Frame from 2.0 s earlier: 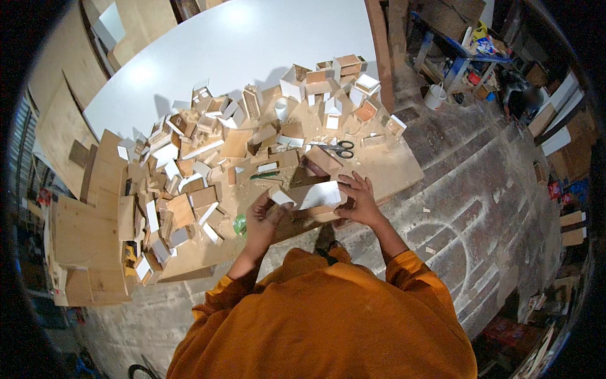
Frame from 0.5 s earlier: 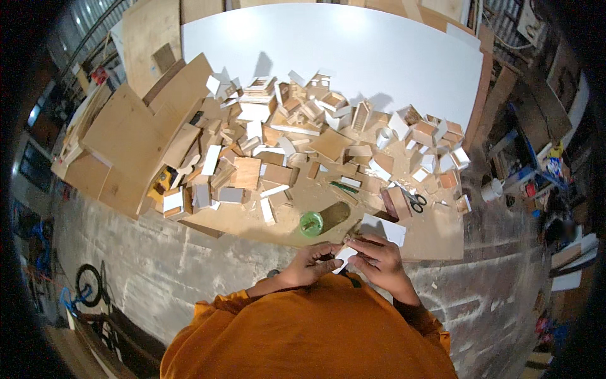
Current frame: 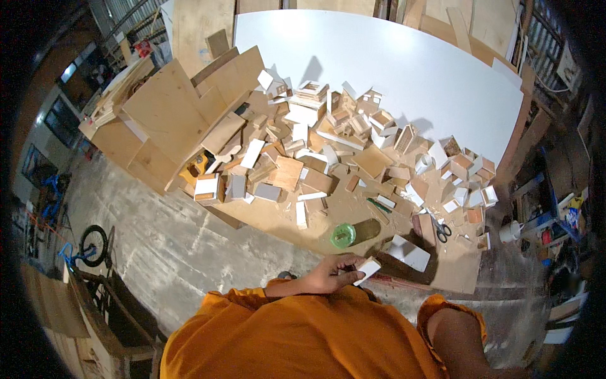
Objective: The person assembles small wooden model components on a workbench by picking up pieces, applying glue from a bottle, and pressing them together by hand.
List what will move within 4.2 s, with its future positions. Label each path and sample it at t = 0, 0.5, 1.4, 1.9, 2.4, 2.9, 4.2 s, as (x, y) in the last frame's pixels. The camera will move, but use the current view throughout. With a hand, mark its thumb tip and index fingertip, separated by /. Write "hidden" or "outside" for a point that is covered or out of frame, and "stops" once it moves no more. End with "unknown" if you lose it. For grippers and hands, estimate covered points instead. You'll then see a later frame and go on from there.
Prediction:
small white-faced wooden block: (367, 270) (379, 262) (276, 207) (281, 210) (281, 210) (273, 203) (274, 202)
white-faced rectangular plywood panel: (253, 153) (253, 153) (253, 153) (260, 155) (339, 158) (420, 221) (398, 217)
left hand: (361, 277)/(368, 265) (371, 269)/(377, 257) (271, 215)/(270, 204) (278, 219)/(278, 205) (274, 217)/(275, 206) (269, 208)/(268, 198) (270, 208)/(269, 199)

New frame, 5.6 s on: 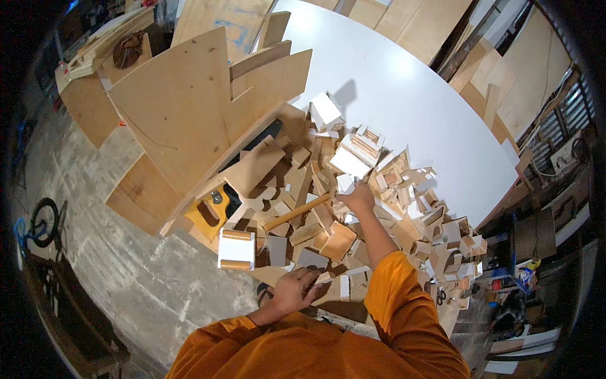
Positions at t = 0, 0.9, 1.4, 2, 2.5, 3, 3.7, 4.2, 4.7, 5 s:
small white-faced wooden block: (323, 279) (323, 279) hidden hidden (323, 280) (322, 285) (357, 312) (402, 337) (398, 340) (391, 340)
white-faced rectangular plywood panel: (346, 185) (304, 192) (251, 178) (295, 192) (308, 175) (381, 234) (436, 311) (436, 322) (430, 323) (422, 326)
left hand: (320, 286)/(320, 271) (319, 287)/(321, 273) (323, 288)/(322, 274) (324, 288)/(323, 275) (322, 288)/(320, 275) (317, 290)/(317, 279) (346, 315)/(346, 308) (393, 338)/(393, 333) (387, 340)/(388, 339) (379, 342)/(385, 336)
right hand: (338, 197)/(356, 184) (299, 205)/(306, 176) (254, 193)/(248, 153) (297, 205)/(291, 176) (300, 189)/(308, 159) (389, 236)/(387, 223) (439, 316)/(443, 301) (439, 325)/(441, 314) (433, 323)/(436, 313) (427, 325)/(423, 320)

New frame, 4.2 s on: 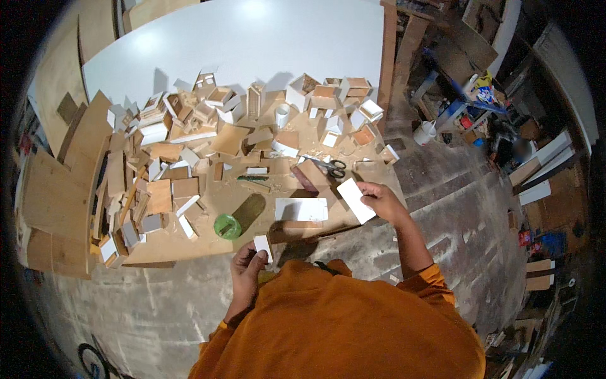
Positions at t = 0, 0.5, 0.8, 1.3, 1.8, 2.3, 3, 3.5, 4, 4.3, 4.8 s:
small white-faced wooden block: (262, 247) (263, 254) (254, 256) (273, 258) (313, 237) (300, 239) (300, 245) (256, 196) (259, 177) (257, 172) (257, 172)
white-faced rectangular plywood panel: (356, 200) (348, 206) (351, 213) (370, 214) (362, 205) (344, 199) (356, 180) (362, 197) (355, 196) (357, 190) (295, 217)
left hand: (263, 253)/(264, 246) (262, 258)/(265, 256) (253, 265)/(260, 255) (272, 264)/(279, 253) (312, 241)/(316, 231) (300, 242)/(301, 231) (300, 247)/(301, 237) (258, 199)/(254, 192) (256, 188)/(251, 179) (302, 190)/(295, 161) (283, 205)/(300, 190)
right hand: (363, 201)/(355, 187) (351, 204)/(346, 190) (353, 209)/(350, 206) (373, 197)/(354, 202) (358, 194)/(352, 193) (337, 198)/(336, 197) (353, 174)/(330, 183) (362, 187)/(354, 181) (356, 197)/(355, 189) (359, 185)/(352, 178) (309, 177)/(310, 161)

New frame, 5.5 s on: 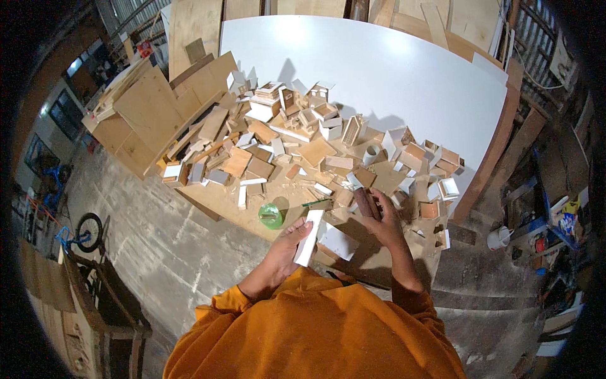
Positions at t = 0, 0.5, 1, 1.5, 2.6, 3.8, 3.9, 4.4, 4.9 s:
white-faced rectangular plywood panel: (309, 237) (314, 245) (323, 241) (311, 242) (318, 224) (304, 225) (303, 230) (304, 242) (319, 260)
reddish-brown sanding block: (366, 204) (329, 244) (354, 221) (334, 246) (403, 188) (393, 263) (395, 265) (405, 272) (405, 272)
left hand: (308, 220)/(316, 224) (323, 234)/(328, 220) (329, 219)/(338, 219) (328, 217)/(335, 216) (328, 212)/(347, 204) (290, 200)/(337, 207) (294, 205)/(335, 211) (304, 234)/(307, 221) (319, 256)/(313, 236)
right hand: (364, 220)/(372, 192) (323, 253)/(324, 229) (343, 233)/(344, 207) (331, 247)/(323, 224) (383, 200)/(395, 173) (381, 264)/(394, 244) (382, 271)/(393, 251) (388, 268)/(395, 247) (336, 274)/(336, 271)

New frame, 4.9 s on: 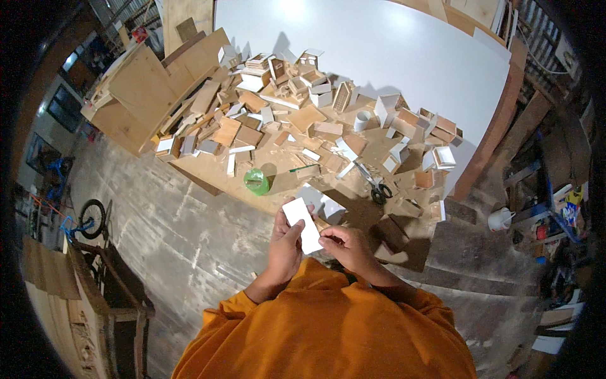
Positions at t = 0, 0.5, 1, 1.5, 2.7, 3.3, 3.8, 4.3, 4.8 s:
small white-faced wooden block: (311, 155) (311, 155) (308, 155) (287, 177) (258, 221) (260, 216) (260, 213) (260, 213) (247, 207)
white-faced rectangular plywood panel: (303, 226) (294, 244) (276, 243) (258, 234) (257, 214) (262, 211) (263, 207) (263, 207) (247, 202)
thin wooden glue stick: hidden hidden hidden hidden (258, 183) (265, 182) (266, 181) (266, 183) (268, 176)
left hand: (303, 221)/(298, 201) (286, 242)/(293, 243) (269, 242)/(275, 242) (256, 234)/(246, 214) (262, 229)/(262, 213) (262, 223)/(266, 211) (262, 221)/(265, 206) (262, 221)/(264, 207) (258, 220)/(253, 201)
right hand: (321, 241)/(322, 238) (359, 206)/(353, 207) (316, 178)/(307, 169) (294, 194)/(288, 172) (259, 187)/(260, 180) (267, 185)/(267, 178) (273, 185)/(271, 179) (269, 184)/(268, 178) (277, 169)/(282, 165)

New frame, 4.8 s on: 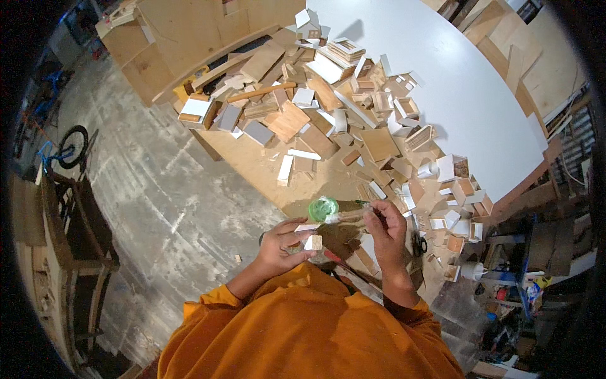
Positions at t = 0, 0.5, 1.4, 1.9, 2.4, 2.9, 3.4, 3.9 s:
small white-faced wooden block: (313, 243) (313, 243) (310, 245) (292, 231) (292, 235) (293, 237) (285, 230) (295, 217)
white-faced rectangular plywood panel: (305, 229) (306, 229) (303, 247) (306, 256) (304, 262) (306, 266) (299, 258) (308, 242)
thin wooden glue stick: (348, 215) (339, 239) (339, 244) (339, 256) (325, 248) (324, 249) (341, 226) (323, 198)
left hand: (314, 254)/(315, 232) (316, 255)/(314, 232) (311, 256)/(312, 239) (276, 228)/(302, 221) (276, 234)/(301, 225) (277, 238)/(304, 227) (271, 233)/(292, 222) (282, 218)/(303, 210)
right hand: (364, 214)/(366, 208) (358, 239)/(361, 229) (359, 255)/(360, 251) (355, 252)/(357, 241) (344, 244)/(343, 239) (343, 240)/(342, 243) (357, 219)/(358, 222) (324, 206)/(329, 202)

